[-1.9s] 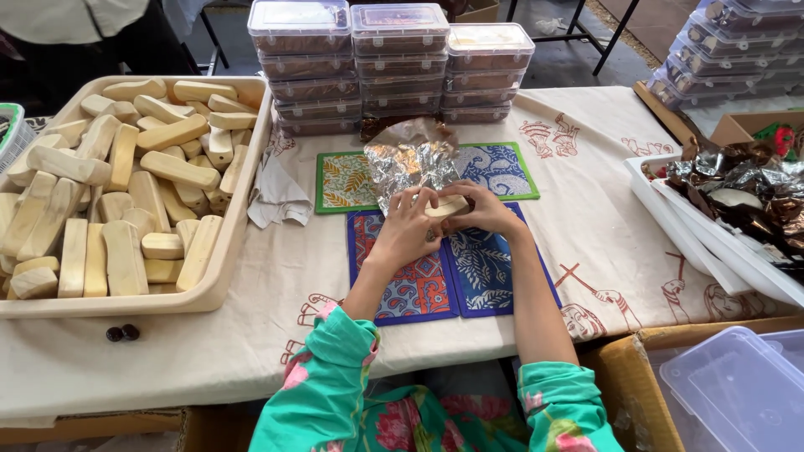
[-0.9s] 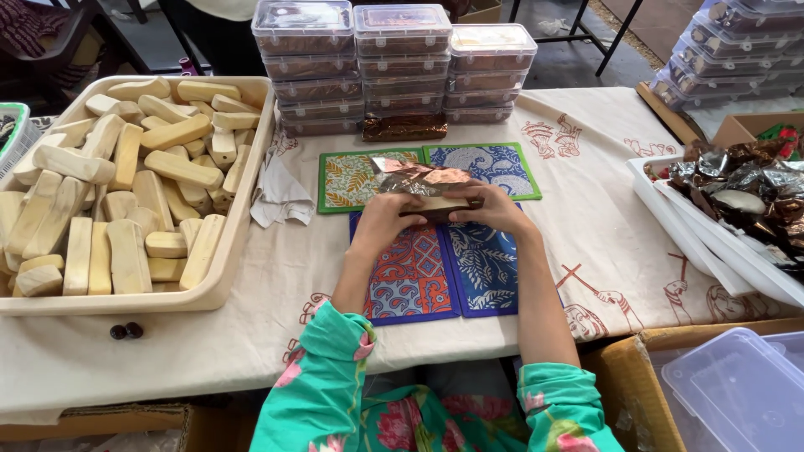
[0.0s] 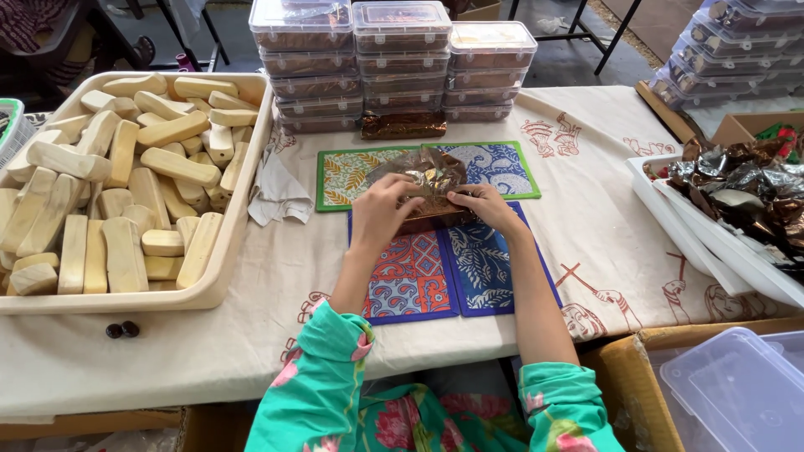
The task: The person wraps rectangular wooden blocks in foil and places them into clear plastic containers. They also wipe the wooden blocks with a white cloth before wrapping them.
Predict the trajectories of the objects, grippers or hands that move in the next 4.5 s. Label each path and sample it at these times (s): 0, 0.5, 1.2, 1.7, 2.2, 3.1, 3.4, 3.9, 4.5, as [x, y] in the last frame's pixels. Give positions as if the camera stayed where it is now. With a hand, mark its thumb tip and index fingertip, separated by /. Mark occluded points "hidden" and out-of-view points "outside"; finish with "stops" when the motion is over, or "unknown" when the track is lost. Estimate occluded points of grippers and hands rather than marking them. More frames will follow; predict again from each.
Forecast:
copper-brown foil wrapper: [427, 191] [434, 200] [430, 196] [425, 191] [423, 199] [418, 206] stops
left hand: [423, 198]/[418, 190] [437, 218]/[431, 203] [430, 230]/[427, 196] [420, 223]/[424, 195] [422, 231]/[423, 197] [403, 194]/[388, 194] [403, 195]/[398, 187] [411, 193]/[363, 164] [409, 204]/[383, 161]
right hand: [451, 195]/[448, 194] [467, 217]/[463, 185] [449, 230]/[437, 201] stops

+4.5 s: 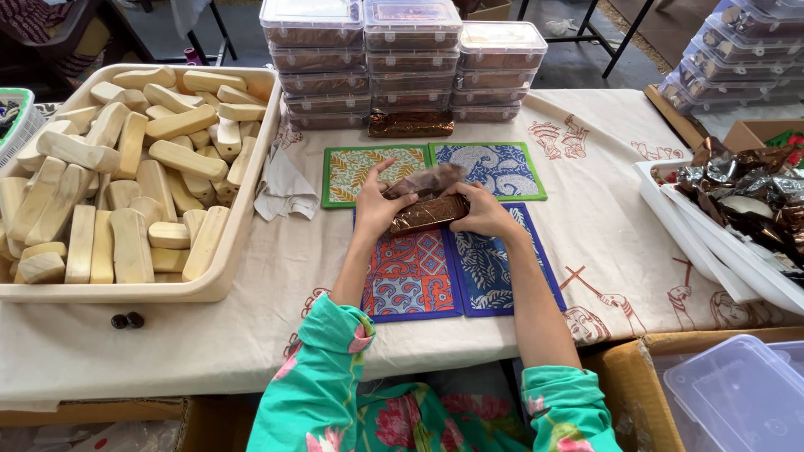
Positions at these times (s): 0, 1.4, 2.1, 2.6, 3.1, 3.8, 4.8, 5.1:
left hand: [416, 202]/[391, 158] [422, 208]/[418, 171] [437, 229]/[434, 202] [436, 219]/[428, 200] [431, 208]/[429, 199] [422, 203]/[415, 198] [435, 217]/[421, 179] [427, 224]/[421, 193]
right hand: [453, 230]/[446, 197] [449, 209]/[454, 166] [451, 206]/[449, 197] [458, 190]/[453, 193] [447, 214]/[443, 195] [452, 203]/[445, 196] stops

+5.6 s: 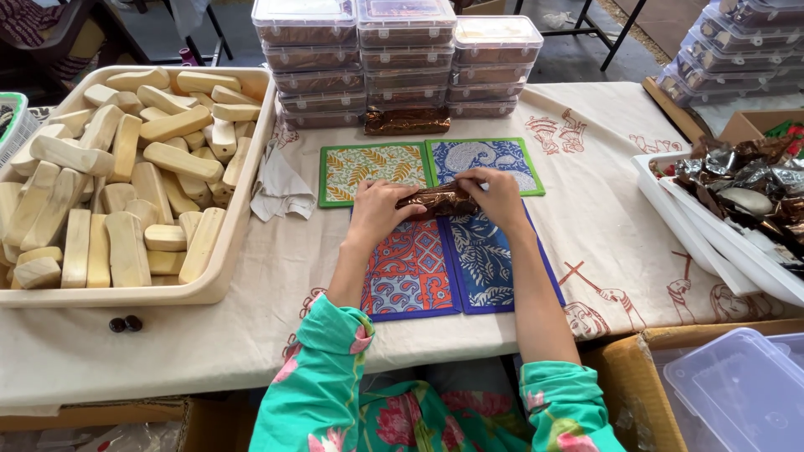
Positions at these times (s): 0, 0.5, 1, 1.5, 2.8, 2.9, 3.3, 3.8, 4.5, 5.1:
copper-brown foil wrapper: [436, 201] [433, 200] [428, 197] [418, 162] [399, 88] [399, 84] [404, 87] [405, 95] stops
left hand: [426, 210]/[416, 190] [424, 208]/[415, 190] [421, 197]/[412, 184] [411, 171]/[404, 160] [392, 132]/[388, 128] [404, 140]/[392, 128] [399, 153]/[390, 123] [415, 156]/[384, 108] [469, 168]/[460, 155] unknown
right hand: [458, 185]/[455, 178] [449, 196]/[450, 185] [453, 197]/[452, 182] [443, 168]/[442, 155] [430, 121]/[433, 120] [430, 121]/[435, 116] [422, 148]/[431, 116] [414, 161]/[443, 108] [405, 173]/[412, 145] [398, 178]/[401, 157]

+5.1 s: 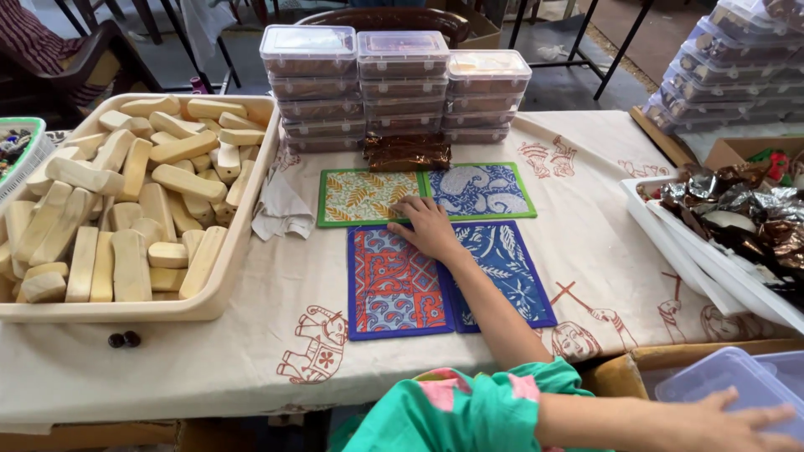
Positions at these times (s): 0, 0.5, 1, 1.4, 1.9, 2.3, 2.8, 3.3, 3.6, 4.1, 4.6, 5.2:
clear plastic container with hinged lid: hidden hidden hidden [440, 177] [443, 178] [435, 190] [430, 190] [450, 178] [444, 188] [443, 191] [432, 195] [408, 229]
right hand: [390, 227]/[394, 205] [389, 236]/[392, 213] [391, 238]/[394, 215] [450, 203]/[444, 189] [461, 188]/[484, 163] [461, 201]/[469, 156] [413, 223]/[465, 160] [463, 187]/[483, 163] [481, 185]/[492, 161] [469, 185]/[484, 168] [464, 191]/[477, 167] [436, 213]/[443, 202]

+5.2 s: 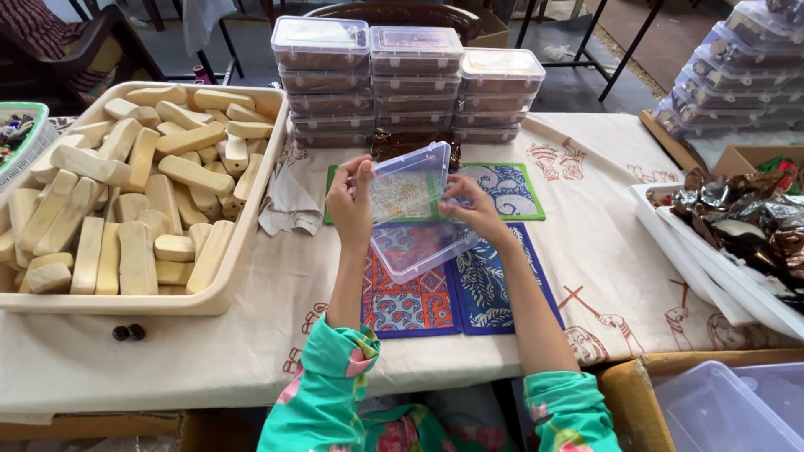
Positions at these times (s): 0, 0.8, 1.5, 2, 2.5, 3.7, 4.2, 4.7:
clear plastic container with hinged lid: [417, 216] [430, 194] stops
white cloth: [289, 206] [291, 187] [433, 213] [441, 227] [418, 233] [408, 223] [440, 228] [413, 224]
left hand: [368, 163]/[369, 162] [326, 200]/[310, 187] [395, 189]/[388, 182] [393, 199]/[403, 182] stops
right hand: [445, 201]/[453, 190] [458, 194]/[462, 167] [462, 199]/[462, 178] [409, 228]/[408, 212] [437, 240]/[431, 230] [409, 229]/[404, 227] [460, 228]/[460, 222] [415, 228]/[406, 221]

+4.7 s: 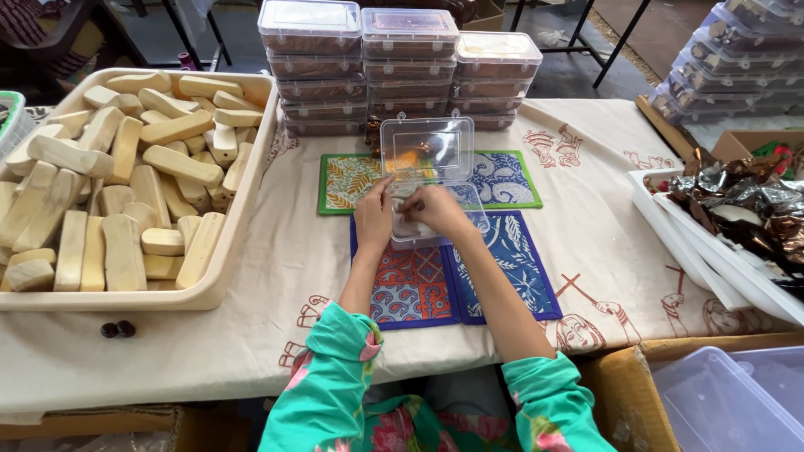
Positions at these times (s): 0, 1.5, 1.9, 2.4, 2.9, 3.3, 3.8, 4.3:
clear plastic container with hinged lid: [431, 183] [431, 185] [427, 183] [428, 181] [433, 182] [429, 178] [437, 160] [434, 173]
white cloth: [407, 216] [412, 214] [434, 218] [404, 206] [371, 164] [278, 182] [287, 190] [287, 190]
left hand: [387, 191]/[392, 174] [387, 189]/[392, 171] [387, 190]/[389, 170] [389, 184]/[387, 167] [366, 166]/[351, 158] [312, 179]/[317, 155] [378, 130]/[377, 121] [399, 153]/[394, 132]
right hand: [409, 219]/[400, 213] [424, 213]/[403, 205] [447, 213]/[449, 210] [414, 205]/[402, 199] [438, 173]/[431, 162] [471, 185]/[470, 158] [480, 168]/[481, 141] [478, 194]/[478, 153]

